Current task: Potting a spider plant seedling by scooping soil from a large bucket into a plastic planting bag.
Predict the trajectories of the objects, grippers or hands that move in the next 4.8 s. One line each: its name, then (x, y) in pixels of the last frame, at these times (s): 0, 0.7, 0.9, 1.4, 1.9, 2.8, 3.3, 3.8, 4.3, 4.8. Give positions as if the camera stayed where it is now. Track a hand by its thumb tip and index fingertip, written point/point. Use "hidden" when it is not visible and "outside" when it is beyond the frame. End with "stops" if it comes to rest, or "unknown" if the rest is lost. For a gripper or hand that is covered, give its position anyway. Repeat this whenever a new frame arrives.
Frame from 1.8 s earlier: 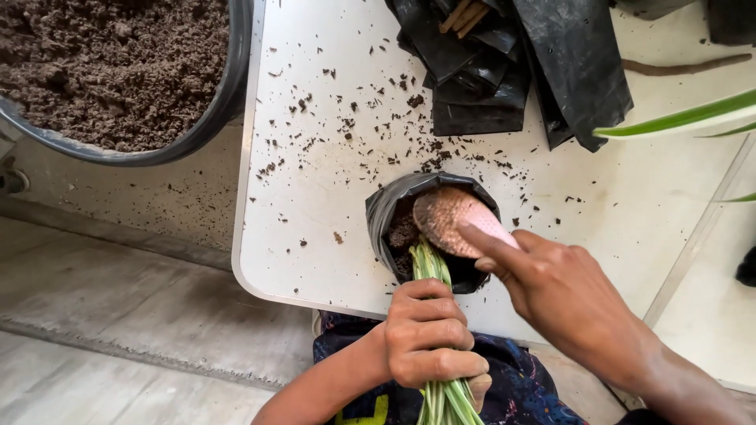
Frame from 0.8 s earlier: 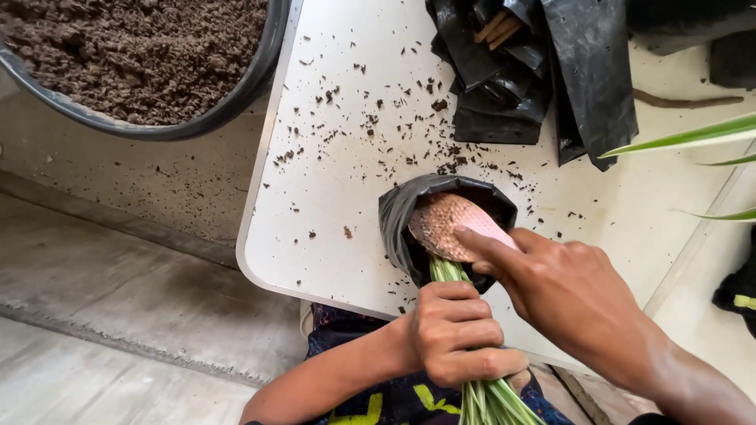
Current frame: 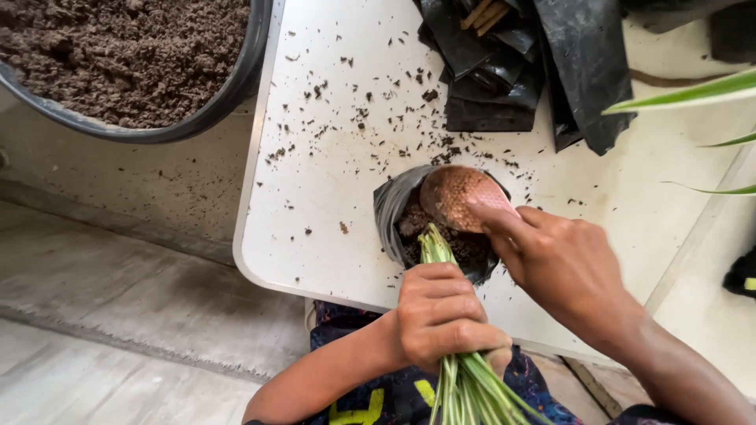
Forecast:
pink plastic scoop: (468, 201) (481, 225) (483, 232) (524, 272) (531, 244) (472, 195) (483, 172) (511, 184) (468, 212) (496, 220)
spider plant seedling: (451, 316) (444, 304) (448, 295) (470, 245) (461, 260) (490, 311) (486, 309) (483, 309) (459, 309) (465, 322)
left hand: (506, 354)/(507, 335) (492, 340)/(493, 327) (507, 318)/(500, 306) (533, 272)/(522, 222) (516, 273)/(511, 239) (596, 341)/(565, 336) (584, 351)/(568, 350) (575, 357)/(566, 348) (524, 379)/(498, 362) (530, 365)/(538, 369)
right hand: (495, 235)/(478, 206) (511, 251)/(493, 228) (521, 262)/(494, 226) (535, 312)/(510, 280) (552, 293)/(536, 272) (503, 177)/(482, 179) (538, 168)/(512, 166) (537, 196)/(517, 137) (496, 235)/(470, 187) (528, 243)/(507, 191)

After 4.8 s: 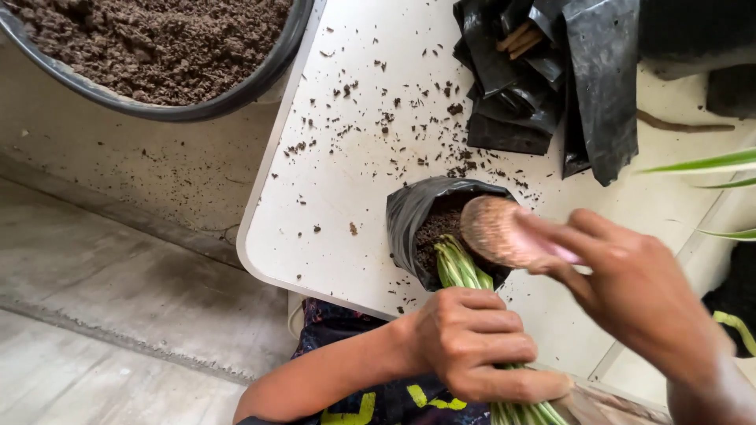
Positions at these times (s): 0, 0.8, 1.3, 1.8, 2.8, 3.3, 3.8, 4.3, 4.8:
pink plastic scoop: (510, 235) (518, 193) (536, 176) (528, 185) (469, 304) (470, 297) (537, 272) (513, 224) (497, 201)
spider plant seedling: (487, 331) (496, 269) (485, 228) (452, 231) (492, 226) (493, 234) (509, 254) (487, 278) (477, 274)
black plastic planting bag with soil: (450, 233) (450, 233) (484, 211) (476, 218) (458, 209) stops
left hand: (553, 376)/(557, 380) (458, 254)/(468, 243) (518, 237)/(498, 195) (456, 190)/(474, 146) (492, 248)/(500, 199) (475, 276)/(502, 202) (549, 264)/(532, 231) (534, 285)/(538, 276) (528, 271)/(530, 267)
right hand: (539, 260)/(523, 208) (500, 232)/(509, 194) (530, 192)/(524, 157) (533, 222)/(555, 170) (502, 335)/(484, 282) (495, 312)/(489, 292) (552, 296)/(535, 273) (563, 258)/(536, 231) (543, 243)/(510, 211)

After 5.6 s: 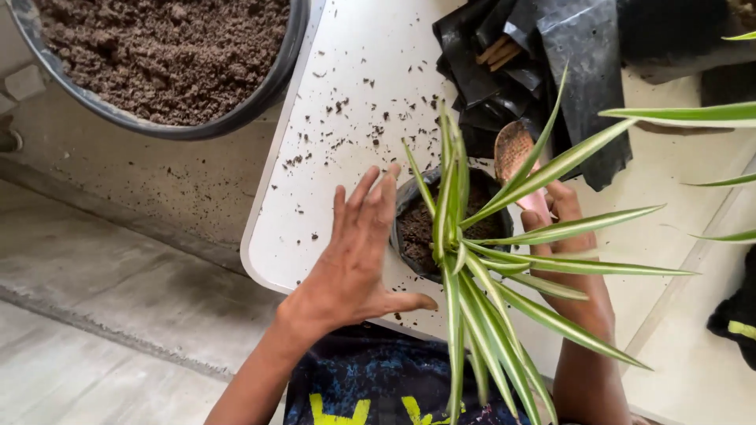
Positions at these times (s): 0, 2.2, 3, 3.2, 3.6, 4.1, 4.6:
pink plastic scoop: (522, 171) outside (201, 86) (194, 61) (178, 13) (217, 54) (193, 37)
left hand: (437, 307)/(396, 182) (71, 29)/(41, 19) (57, 19)/(9, 12) (58, 20)/(9, 12) (57, 20)/(11, 12) (58, 23)/(8, 13) (61, 24)/(14, 15)
right hand: (528, 214)/(532, 178) outside (231, 63)/(245, 76) (232, 38)/(246, 57) outside/(251, 24) (234, 22)/(260, 37) (220, 12)/(259, 46)

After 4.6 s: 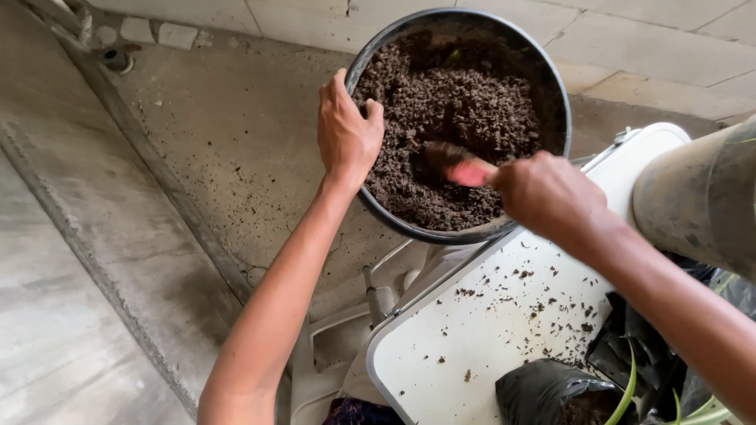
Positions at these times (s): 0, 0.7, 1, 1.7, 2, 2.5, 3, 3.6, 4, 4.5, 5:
pink plastic scoop: (465, 170) (408, 160) (465, 149) (446, 179) (528, 129) (457, 135) (487, 79) (456, 125) (511, 113) (505, 109) (460, 134)
right hand: (507, 175)/(513, 208) (440, 160)/(446, 196) (482, 151)/(496, 194) (479, 186)/(477, 193) (552, 147)/(556, 136) (482, 137)/(479, 135) (517, 108)/(511, 70) (471, 147)/(472, 124) (513, 149)/(521, 122) (518, 134)/(521, 107) (479, 148)/(468, 144)

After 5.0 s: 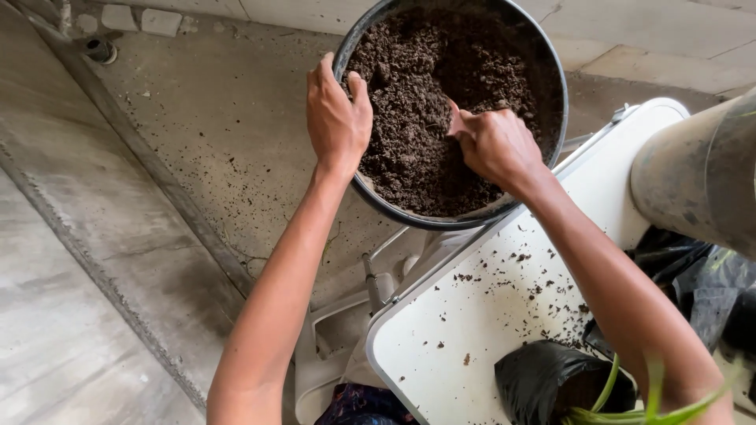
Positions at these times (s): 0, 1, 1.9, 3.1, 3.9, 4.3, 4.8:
pink plastic scoop: (454, 118) (592, 102) (754, 378) (641, 421) outside outside outside
spider plant seedling: (614, 416) (614, 416) outside outside outside outside outside
left hand: (349, 73)/(330, 56) (364, 90)/(340, 62) outside/(609, 408) outside outside outside outside
right hand: (473, 132)/(462, 128) (604, 138)/(610, 101) outside outside outside outside outside

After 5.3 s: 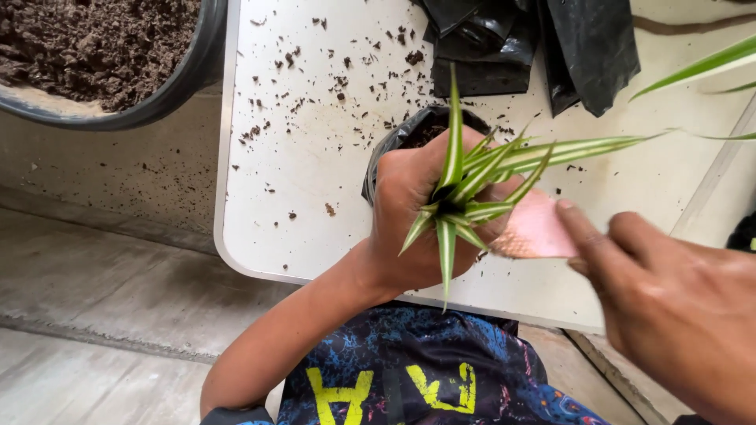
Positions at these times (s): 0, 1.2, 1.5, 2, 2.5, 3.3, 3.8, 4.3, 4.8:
pink plastic scoop: (534, 227) (470, 170) (450, 176) (464, 161) (464, 158) (464, 174) (446, 177) (473, 174) (479, 166)
spider plant seedling: (451, 203) (432, 279) (430, 283) (435, 279) (443, 296) (431, 288) (426, 225) stops
black plastic planting bag with soil: (425, 161) (425, 161) (425, 161) (425, 161) (425, 161) (425, 161) (441, 173) (437, 172) (422, 168)
left hand: (513, 176)/(494, 186) (453, 319)/(455, 305) (454, 324)/(456, 308) (458, 320)/(458, 306) (459, 296)/(460, 294) (463, 336)/(457, 298) (433, 241)/(389, 129) (444, 229)/(402, 128) (428, 259)/(399, 127)
right hand: (588, 268)/(558, 203) (570, 210)/(516, 154) (552, 202)/(503, 164) (558, 214)/(516, 155) (540, 224)/(497, 160) (550, 233)/(501, 174) (524, 223)/(490, 188) (556, 229)/(509, 177) (545, 217)/(502, 179)

